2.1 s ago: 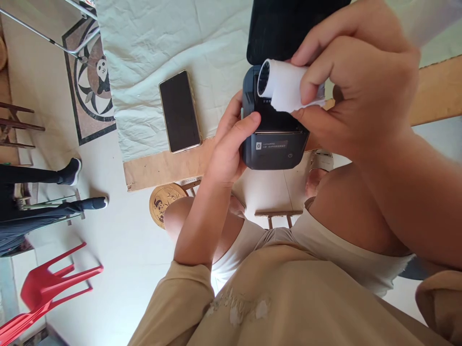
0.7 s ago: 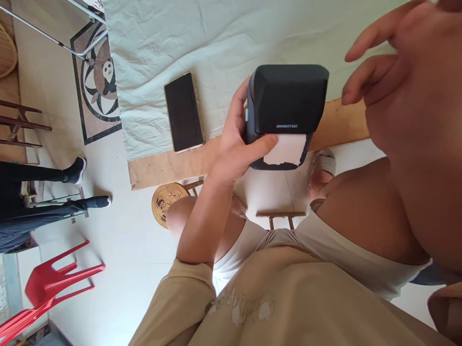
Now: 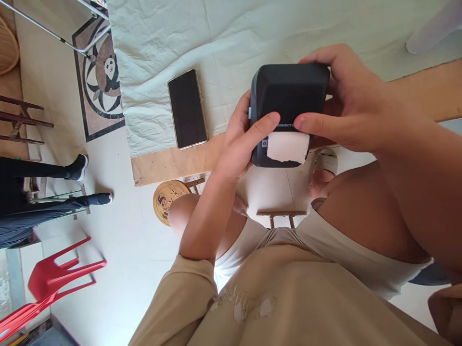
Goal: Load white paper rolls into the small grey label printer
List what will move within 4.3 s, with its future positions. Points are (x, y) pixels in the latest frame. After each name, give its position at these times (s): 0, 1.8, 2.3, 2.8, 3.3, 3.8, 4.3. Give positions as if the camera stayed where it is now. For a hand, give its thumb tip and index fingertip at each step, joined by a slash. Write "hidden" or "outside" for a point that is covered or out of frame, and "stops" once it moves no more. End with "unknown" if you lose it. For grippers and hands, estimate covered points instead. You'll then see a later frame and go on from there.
small grey label printer: (287, 113) hidden (290, 102) (282, 99) (273, 87) (284, 90) (280, 95)
thin white paper roll with wide black core: (288, 146) hidden (290, 141) (260, 115) (227, 98) (270, 102) hidden

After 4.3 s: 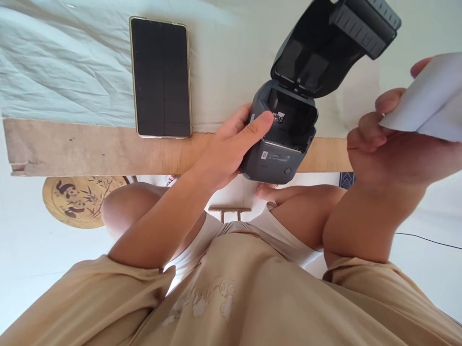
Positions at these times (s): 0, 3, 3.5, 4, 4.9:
thin white paper roll with wide black core: (430, 98) (328, 108) stops
thick white paper roll with narrow core: hidden hidden hidden (314, 120) (285, 146)
left hand: (270, 109)/(279, 116) (282, 111)/(282, 115) (275, 119)/(280, 114) (283, 116)/(279, 113) (279, 156)/(271, 100)

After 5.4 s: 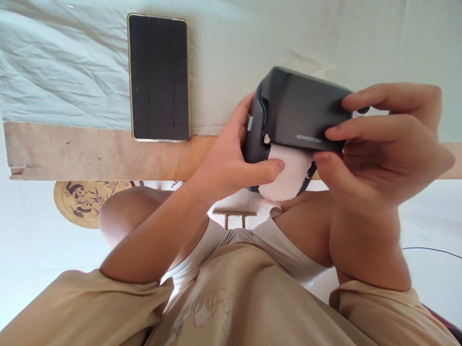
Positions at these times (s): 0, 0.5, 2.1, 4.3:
thick white paper roll with narrow core: (287, 171) (281, 189) (298, 153) hidden
left hand: (282, 160)/(276, 105) (287, 145)/(286, 118) (295, 133)/(292, 114) (272, 106)/(277, 119)

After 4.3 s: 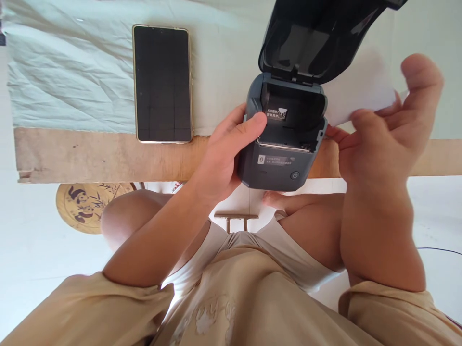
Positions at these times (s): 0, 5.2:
left hand: (270, 104)/(275, 117) (255, 93)/(270, 97)

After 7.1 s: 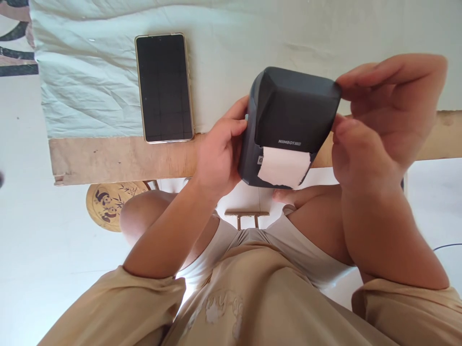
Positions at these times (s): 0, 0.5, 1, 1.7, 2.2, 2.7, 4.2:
thin white paper roll with wide black core: (284, 166) (285, 158) hidden (350, 99) (353, 89) (362, 84) (362, 84)
thick white paper roll with narrow core: (411, 79) (411, 79) (411, 79) (411, 79) (411, 79) (411, 79) (316, 133)
left hand: (235, 65)/(254, 74) (257, 112)/(243, 135) (277, 120)/(280, 114) (267, 109)/(269, 113) (269, 111)/(273, 111) (268, 109)/(267, 121) (291, 127)/(270, 98)

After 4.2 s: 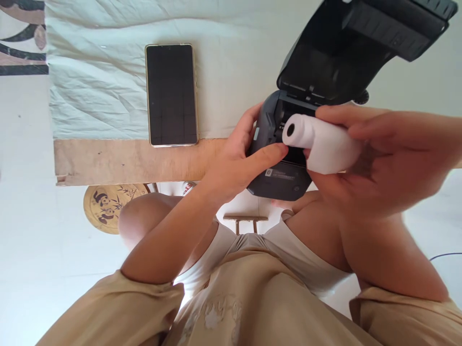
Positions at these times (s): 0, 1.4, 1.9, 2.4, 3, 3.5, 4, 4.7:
small grey label printer: (289, 136) (295, 136) (300, 134) (294, 136) (289, 135) (288, 135) (295, 132) (295, 135)
thick white paper roll with narrow core: (318, 141) (293, 156) (290, 168) (285, 182) (280, 176) (274, 177) (293, 150) (385, 134)
left hand: (295, 136)/(274, 107) (299, 157)/(271, 98) (290, 172)/(262, 82) (272, 156)/(257, 87) (261, 98)/(285, 100) (249, 94)/(256, 136) (287, 122)/(283, 123) (306, 125)/(286, 127)
right hand: (296, 147)/(314, 140) (372, 146)/(349, 126) (320, 142)/(319, 128) (303, 165)/(323, 89) (301, 155)/(313, 83) (299, 165)/(330, 82) unknown

